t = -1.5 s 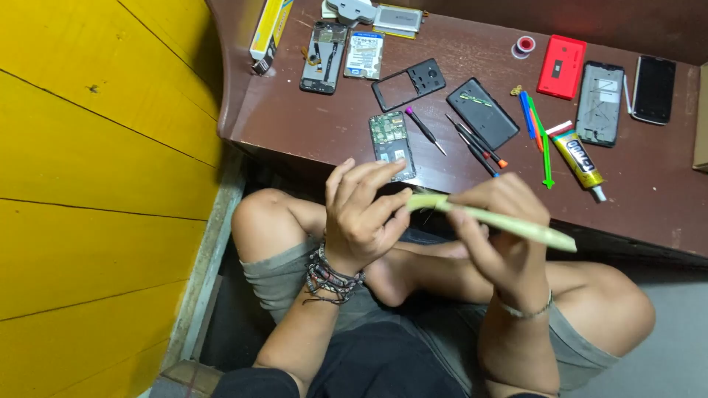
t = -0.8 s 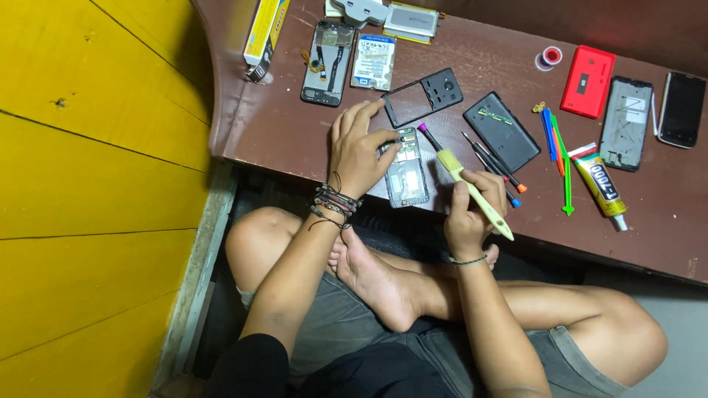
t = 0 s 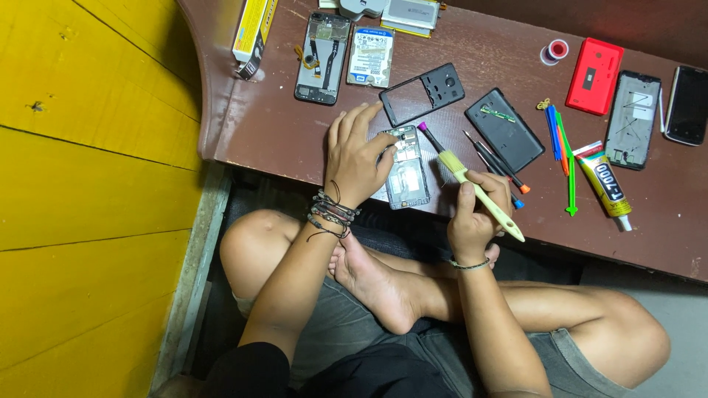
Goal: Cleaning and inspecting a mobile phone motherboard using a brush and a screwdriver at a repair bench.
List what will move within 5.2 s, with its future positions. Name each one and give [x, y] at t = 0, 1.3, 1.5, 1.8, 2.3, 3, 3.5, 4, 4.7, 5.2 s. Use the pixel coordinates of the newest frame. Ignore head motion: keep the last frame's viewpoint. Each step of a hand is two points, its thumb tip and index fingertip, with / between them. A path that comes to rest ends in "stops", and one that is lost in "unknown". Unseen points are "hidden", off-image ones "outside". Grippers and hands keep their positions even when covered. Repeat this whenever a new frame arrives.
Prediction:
pale green cleaning brush: [480, 195] [449, 199] [441, 188] [433, 183] stops
right hand: [467, 181]/[469, 177] [436, 197]/[441, 181] [452, 198]/[441, 174] [457, 175]/[439, 158] [414, 145]/[416, 139] [412, 145]/[414, 139] [410, 141]/[416, 138] [407, 148]/[412, 140] [410, 140]/[411, 130] [413, 145]/[409, 125]

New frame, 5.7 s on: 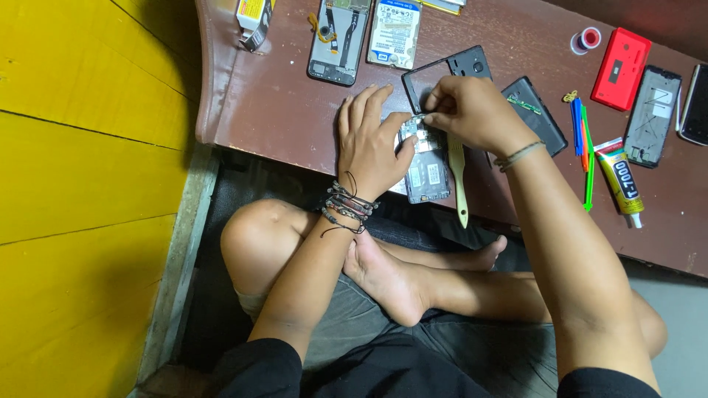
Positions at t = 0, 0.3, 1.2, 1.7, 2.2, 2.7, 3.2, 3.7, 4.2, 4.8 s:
left hand: [411, 137]/[407, 117] [414, 138]/[409, 118] [412, 134]/[416, 124] [414, 137]/[412, 121] [414, 137]/[411, 121] [410, 138]/[410, 120] [411, 139]/[410, 120] [411, 138]/[410, 119] [410, 135]/[417, 126] [412, 136]/[419, 131]
right hand: [434, 122]/[432, 112] [437, 127]/[438, 122] [433, 127]/[434, 125] [434, 131]/[433, 124] [432, 129]/[432, 123] [433, 127]/[429, 119] [424, 126]/[433, 124] [425, 123]/[436, 128] [453, 128]/[445, 120] [442, 132]/[431, 126]

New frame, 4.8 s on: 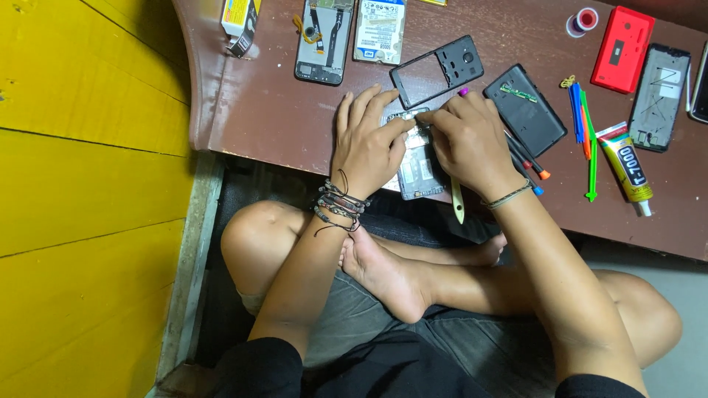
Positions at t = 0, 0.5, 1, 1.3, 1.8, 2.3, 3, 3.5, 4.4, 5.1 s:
left hand: [404, 132]/[411, 126] [405, 130]/[408, 122] [401, 127]/[407, 125] [396, 131]/[406, 125] [394, 131]/[406, 125] [394, 131]/[406, 125] [391, 130]/[407, 124] [393, 133]/[409, 127] [390, 137]/[391, 115] [396, 137]/[391, 113]

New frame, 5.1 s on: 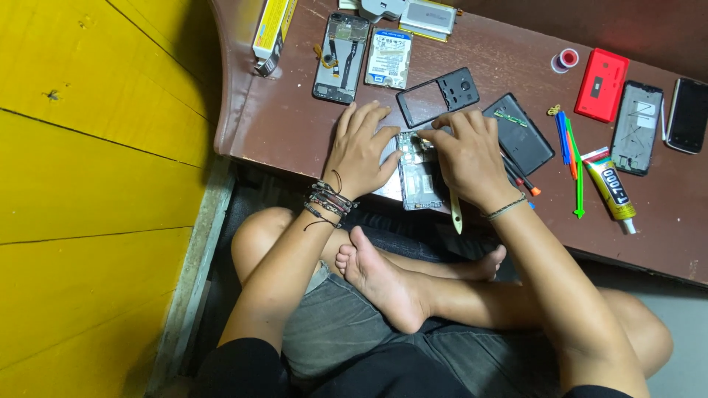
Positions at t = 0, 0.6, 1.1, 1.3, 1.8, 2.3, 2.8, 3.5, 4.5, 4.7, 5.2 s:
pale green cleaning brush: [454, 197] [456, 190] [479, 188] [489, 187] [433, 157] [458, 145] [479, 145] [471, 162] [426, 176] [421, 181] [468, 186]
left hand: [401, 151]/[397, 130] [416, 177]/[416, 139] [412, 176]/[410, 142] [410, 175]/[404, 133] [405, 176]/[402, 134] [408, 176]/[410, 140] [408, 174]/[408, 141] [406, 175]/[407, 142] [401, 174]/[394, 136] [404, 190]/[396, 141] [412, 205]/[398, 139]
right hand: [436, 138]/[423, 135] [451, 224]/[462, 199] [485, 198]/[491, 193] [490, 173]/[495, 173] [433, 146]/[432, 144] [468, 127]/[468, 120] [490, 128]/[493, 120] [468, 143]/[466, 138] [417, 161]/[419, 158] [414, 167]/[415, 165] [465, 169]/[458, 162]

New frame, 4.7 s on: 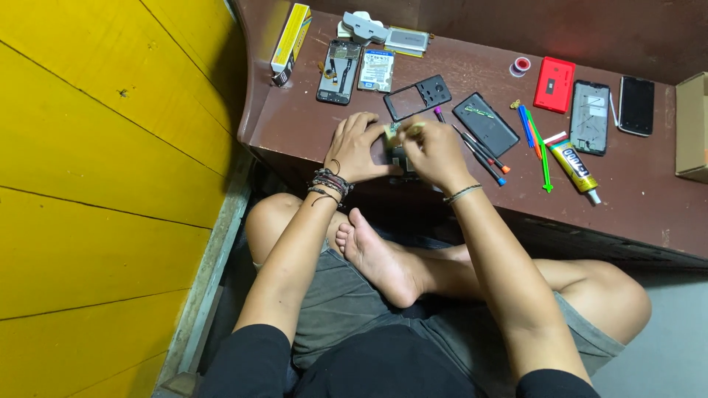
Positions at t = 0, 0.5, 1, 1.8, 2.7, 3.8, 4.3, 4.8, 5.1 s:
pale green cleaning brush: [405, 134] [441, 138] [492, 169] [426, 187] [427, 188] [423, 194] [427, 190] [436, 184] [451, 180]
left hand: [396, 170]/[387, 130] [403, 179]/[388, 127] [404, 175]/[393, 124] [405, 166]/[419, 152] [408, 165]/[420, 154] [407, 168]/[420, 159] stops
right hand: [401, 138]/[402, 137] [442, 139]/[435, 133] [494, 160]/[482, 160] [424, 188]/[423, 176] [428, 186]/[424, 178] [425, 193]/[423, 179] [421, 191]/[422, 180] [428, 186]/[427, 178] [434, 183]/[433, 172]

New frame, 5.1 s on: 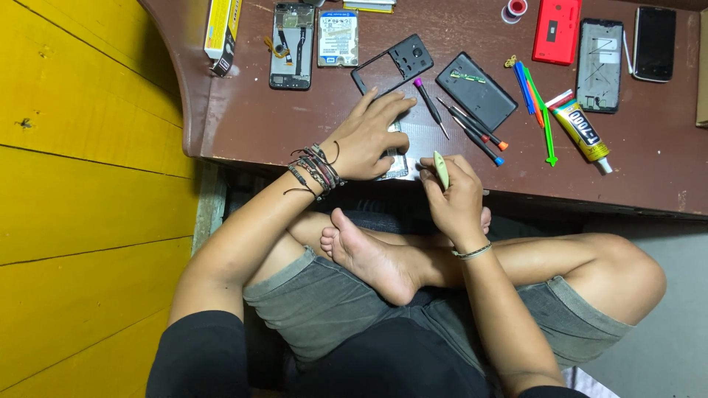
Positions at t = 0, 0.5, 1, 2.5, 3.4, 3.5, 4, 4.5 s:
pale green cleaning brush: [441, 170] [422, 161] [424, 149] [424, 156] [418, 165] [420, 163] [420, 155] [426, 154]
left hand: [391, 161]/[398, 150] [390, 162]/[388, 136] [391, 160]/[391, 139] [388, 159]/[394, 145] stops
right hand: [423, 175]/[420, 164] [416, 170]/[413, 160] [415, 163]/[406, 153] [414, 167]/[408, 158] [412, 170]/[415, 171] [414, 167]/[417, 169] [418, 165]/[422, 170] [421, 161]/[426, 163]

